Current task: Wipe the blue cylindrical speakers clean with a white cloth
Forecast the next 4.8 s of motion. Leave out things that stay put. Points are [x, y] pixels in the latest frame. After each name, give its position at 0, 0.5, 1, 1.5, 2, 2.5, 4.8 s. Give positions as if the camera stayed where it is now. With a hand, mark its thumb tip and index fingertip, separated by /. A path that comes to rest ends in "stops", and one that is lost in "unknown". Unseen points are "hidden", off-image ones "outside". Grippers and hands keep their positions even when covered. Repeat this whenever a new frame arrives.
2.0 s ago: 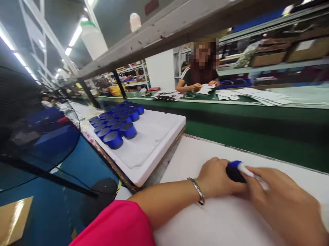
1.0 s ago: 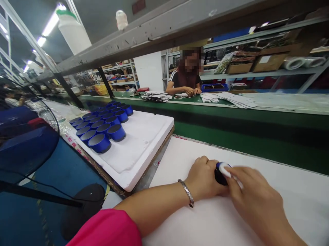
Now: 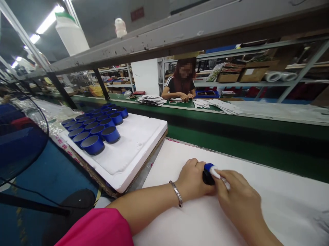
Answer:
blue cylindrical speaker: [209, 174] [203, 169] [208, 167] [207, 165] [204, 168] [206, 175] [202, 164]
white cloth: [218, 176] [209, 167] [248, 197] [245, 186] [222, 175] [210, 163] hidden
left hand: [216, 194]/[207, 174] [210, 187]/[204, 173] [218, 185]/[206, 163] [219, 177]/[207, 160] [214, 188]/[203, 163] [209, 193]/[203, 172] [214, 180]/[200, 171]
right hand: [219, 173]/[212, 171] [209, 167]/[203, 165] [242, 187]/[244, 184] [246, 170]/[243, 169] [216, 169]/[216, 169] [208, 161]/[203, 161] unknown

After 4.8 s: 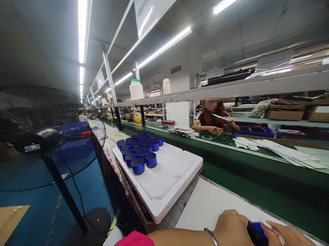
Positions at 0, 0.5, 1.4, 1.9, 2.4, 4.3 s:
blue cylindrical speaker: [257, 233] [258, 236] [259, 241] [259, 245] outside outside
white cloth: hidden hidden outside [274, 244] outside outside

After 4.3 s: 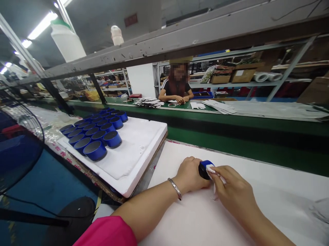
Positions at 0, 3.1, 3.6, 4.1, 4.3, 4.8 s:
white cloth: [214, 173] hidden hidden hidden [226, 178] [211, 163]

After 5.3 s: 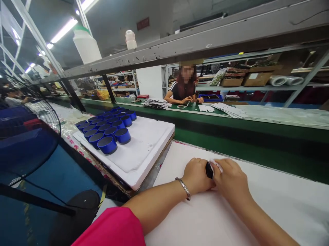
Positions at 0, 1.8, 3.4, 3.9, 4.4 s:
blue cylindrical speaker: [210, 170] [209, 156] [228, 131] [234, 134] [236, 140]
white cloth: [217, 166] hidden hidden [267, 146] [280, 148]
left hand: [215, 182]/[210, 175] [226, 171]/[205, 152] [251, 147]/[226, 122] [259, 149]/[232, 131] [249, 157]/[235, 130]

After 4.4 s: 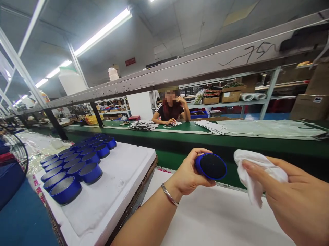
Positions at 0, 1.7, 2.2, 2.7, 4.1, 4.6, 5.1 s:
blue cylindrical speaker: [211, 167] [225, 176] [224, 172] [208, 157] [215, 176] [219, 177] [210, 161]
white cloth: [257, 174] hidden [249, 167] hidden [242, 175] [235, 183] [243, 177]
left hand: [226, 191]/[209, 154] [228, 182]/[229, 170] [225, 167]/[230, 165] [206, 149]/[211, 155] [222, 158]/[222, 165] [240, 171]/[220, 161] [192, 139]/[211, 154]

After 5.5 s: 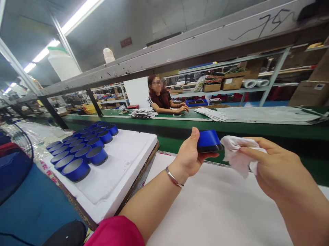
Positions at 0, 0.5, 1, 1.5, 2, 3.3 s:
blue cylindrical speaker: [209, 141] [200, 146] [199, 146] [206, 143] [212, 147] [194, 165]
white cloth: [241, 154] [215, 148] [211, 149] [234, 153] [227, 160] [242, 234]
left hand: [194, 123]/[211, 136] [207, 123]/[205, 140] [208, 125]/[200, 141] [199, 119]/[202, 136] [210, 123]/[207, 136] [207, 178]/[199, 161]
right hand: [239, 145]/[239, 140] [212, 151]/[205, 148] [216, 154]/[205, 156] [226, 145]/[221, 143] [219, 145]/[220, 149] [237, 209]/[247, 210]

